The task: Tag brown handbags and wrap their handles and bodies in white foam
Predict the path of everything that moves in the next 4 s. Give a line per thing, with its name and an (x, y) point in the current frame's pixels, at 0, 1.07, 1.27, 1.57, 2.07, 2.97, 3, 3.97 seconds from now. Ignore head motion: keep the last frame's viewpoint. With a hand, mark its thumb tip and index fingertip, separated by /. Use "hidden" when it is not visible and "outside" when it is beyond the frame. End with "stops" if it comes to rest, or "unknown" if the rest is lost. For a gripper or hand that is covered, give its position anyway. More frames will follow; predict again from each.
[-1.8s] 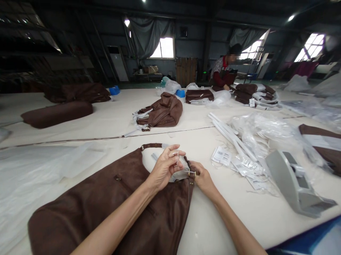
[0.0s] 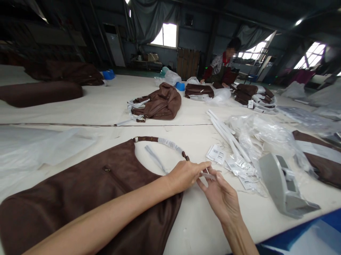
brown handbag: (96, 198) (94, 200) (93, 201) (90, 208) (111, 184) (123, 184) (126, 183) (144, 154)
white hang tag: (209, 177) (222, 188) stops
white foam handle sleeve: (170, 145) (170, 145) (170, 145) (170, 145) (175, 145) (175, 152) (175, 151) (188, 146)
left hand: (198, 174)/(211, 166) (257, 236)/(264, 234) (205, 195)/(205, 195) (185, 181)/(183, 178) (183, 181)/(183, 181) (157, 141)/(158, 145) (157, 139)/(159, 143) (190, 181)/(183, 179)

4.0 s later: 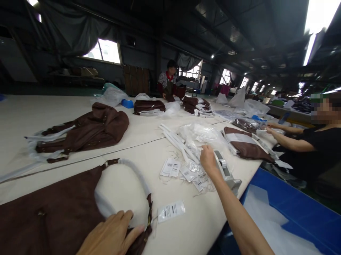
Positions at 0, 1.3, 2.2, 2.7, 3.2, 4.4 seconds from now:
brown handbag: (48, 223) outside outside outside outside outside
small white foam sheet: hidden (155, 243) (145, 254) (142, 253) (146, 246) (130, 233)
left hand: (138, 223)/(133, 223) (116, 226)/(133, 242) (128, 248)/(126, 246) (122, 233)/(112, 244) (139, 231)/(139, 227) (130, 227)/(128, 233)
right hand: (199, 147)/(200, 145) (154, 226)/(162, 228) (139, 230)/(144, 227) (145, 235)/(148, 229) (147, 237)/(154, 230) (138, 230)/(140, 232)

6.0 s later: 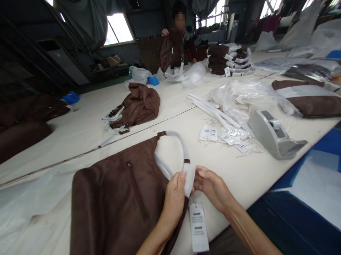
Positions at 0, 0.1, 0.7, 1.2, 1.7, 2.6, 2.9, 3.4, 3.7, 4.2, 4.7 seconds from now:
brown handbag: (120, 202) (120, 204) (144, 169) (150, 161) (152, 165) (124, 203) (124, 201) (126, 200) (127, 196) (125, 194) (127, 192)
small white foam sheet: (188, 179) (190, 181) (200, 168) (202, 174) (201, 173) (200, 173) (201, 174) (196, 174) stops
piece of clear tape: hidden hidden hidden (281, 131) (302, 144) (199, 174) (200, 173) (200, 176) (198, 175) hidden hidden
left hand: (186, 171)/(190, 186) (188, 172)/(191, 186) (204, 168)/(201, 176) (207, 171)/(205, 178) (206, 171)/(204, 179) (200, 171)/(201, 181) (199, 172)/(202, 180) (196, 170)/(200, 180) (195, 170)/(201, 168) (196, 171)/(193, 160) (196, 175)/(192, 162)
right hand: (196, 173)/(191, 176) (193, 169)/(191, 177) (211, 158)/(211, 166) (285, 129)/(289, 138) (307, 140)/(308, 147) (203, 174)/(210, 181) (201, 174)/(211, 182) (203, 176)/(206, 181) (196, 172)/(196, 179) (190, 166)/(193, 172) (195, 169)/(194, 176)

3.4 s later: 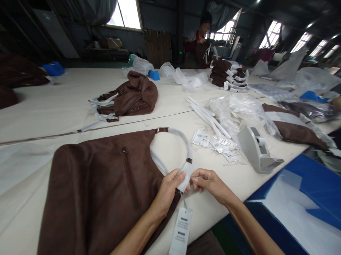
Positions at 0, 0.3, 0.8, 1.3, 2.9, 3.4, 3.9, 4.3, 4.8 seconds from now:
brown handbag: (107, 195) (107, 190) (105, 187) (107, 186) hidden hidden (127, 177) (99, 227) (109, 223)
small white foam sheet: (185, 176) (185, 178) (185, 179) (186, 178) (202, 191) stops
small white foam sheet: hidden hidden hidden hidden hidden (246, 112) (253, 123) (180, 177) (152, 154)
left hand: (186, 172)/(188, 183) (186, 172)/(191, 172) (186, 173)/(183, 162) (185, 178)/(182, 164) unknown
right hand: (192, 180)/(193, 185) (186, 175)/(185, 182) (180, 168)/(182, 174) (186, 171)/(182, 179) (205, 164)/(199, 155) (249, 115)/(251, 111) (252, 118)/(260, 119) (179, 171)/(181, 172) (154, 152)/(153, 147)

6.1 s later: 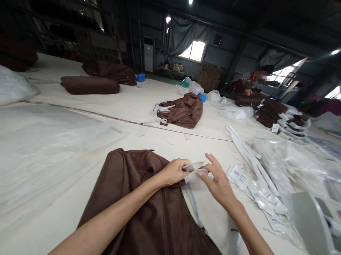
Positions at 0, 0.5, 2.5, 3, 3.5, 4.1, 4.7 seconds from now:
brown handbag: (144, 216) (150, 202) hidden (181, 192) (169, 197) (146, 206) (148, 204)
piece of clear tape: hidden hidden hidden outside outside (198, 175) (199, 179)
right hand: (200, 173)/(202, 175) (200, 169)/(205, 175) outside outside outside (201, 179)/(201, 191) (201, 181)/(200, 190)

